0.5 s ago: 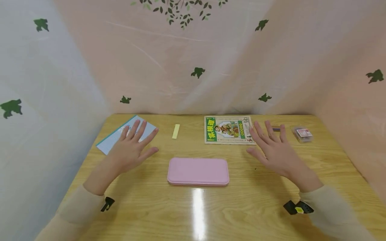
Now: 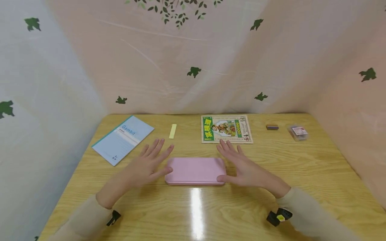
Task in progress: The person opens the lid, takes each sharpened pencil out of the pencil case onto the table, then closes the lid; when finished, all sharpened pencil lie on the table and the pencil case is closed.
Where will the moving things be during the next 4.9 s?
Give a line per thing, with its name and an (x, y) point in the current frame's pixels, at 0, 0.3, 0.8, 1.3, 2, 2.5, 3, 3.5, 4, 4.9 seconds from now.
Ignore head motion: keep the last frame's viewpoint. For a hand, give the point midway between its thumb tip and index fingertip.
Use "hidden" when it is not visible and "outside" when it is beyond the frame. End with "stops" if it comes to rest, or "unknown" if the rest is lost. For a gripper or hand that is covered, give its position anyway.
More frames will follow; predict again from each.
left hand: (172, 158) (180, 166) (185, 168) (186, 170) (186, 171) (187, 170) (185, 173) (179, 171) stops
right hand: (218, 161) (214, 165) (211, 169) stops

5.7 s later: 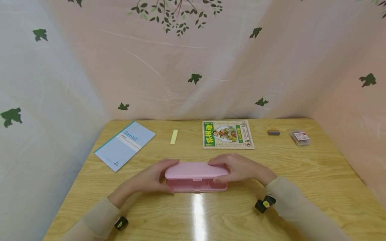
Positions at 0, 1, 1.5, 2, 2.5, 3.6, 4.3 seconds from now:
pink pencil case: (197, 176) (198, 176) (197, 172) (198, 169) stops
left hand: (178, 176) (177, 175) (173, 168) stops
right hand: (211, 172) (214, 157) (216, 145) (222, 142) (225, 149) (225, 162) (226, 161)

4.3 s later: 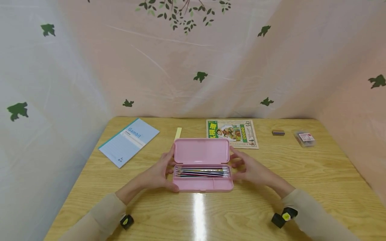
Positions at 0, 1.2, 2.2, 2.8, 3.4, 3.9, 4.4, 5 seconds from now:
yellow wooden pencil: (203, 170) (203, 170) (203, 172) (203, 172) (206, 173) (209, 164) (228, 154) (261, 150)
right hand: (230, 160) (213, 170) (212, 171) (212, 173) (211, 173) (217, 165) (238, 155) (268, 152)

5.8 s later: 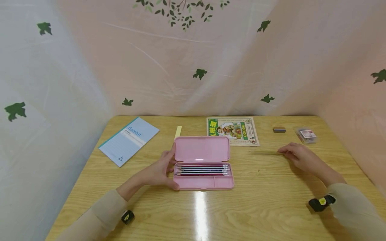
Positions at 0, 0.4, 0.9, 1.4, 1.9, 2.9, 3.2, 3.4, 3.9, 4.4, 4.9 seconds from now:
right hand: (282, 154) (282, 154) (281, 154) (282, 154) (275, 151) (216, 167) (208, 170) stops

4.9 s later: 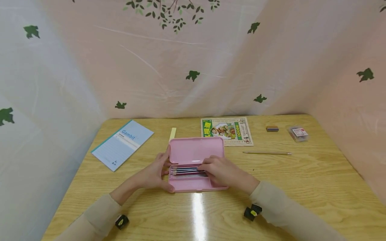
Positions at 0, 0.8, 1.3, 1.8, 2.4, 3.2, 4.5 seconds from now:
dark striped pencil: hidden (200, 168) (201, 167) (209, 163) (237, 154) (267, 156) (269, 157)
right hand: (202, 170) (202, 171) (204, 170) (216, 164) (246, 157) (273, 157) (274, 158)

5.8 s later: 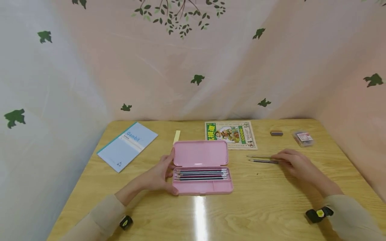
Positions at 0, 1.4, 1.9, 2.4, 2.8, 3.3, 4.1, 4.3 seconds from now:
red striped pencil: hidden hidden hidden hidden hidden (200, 174) (205, 169) (215, 166)
right hand: (276, 160) (212, 173) (210, 174) (208, 175) (209, 175) (207, 173) (214, 171) (224, 168)

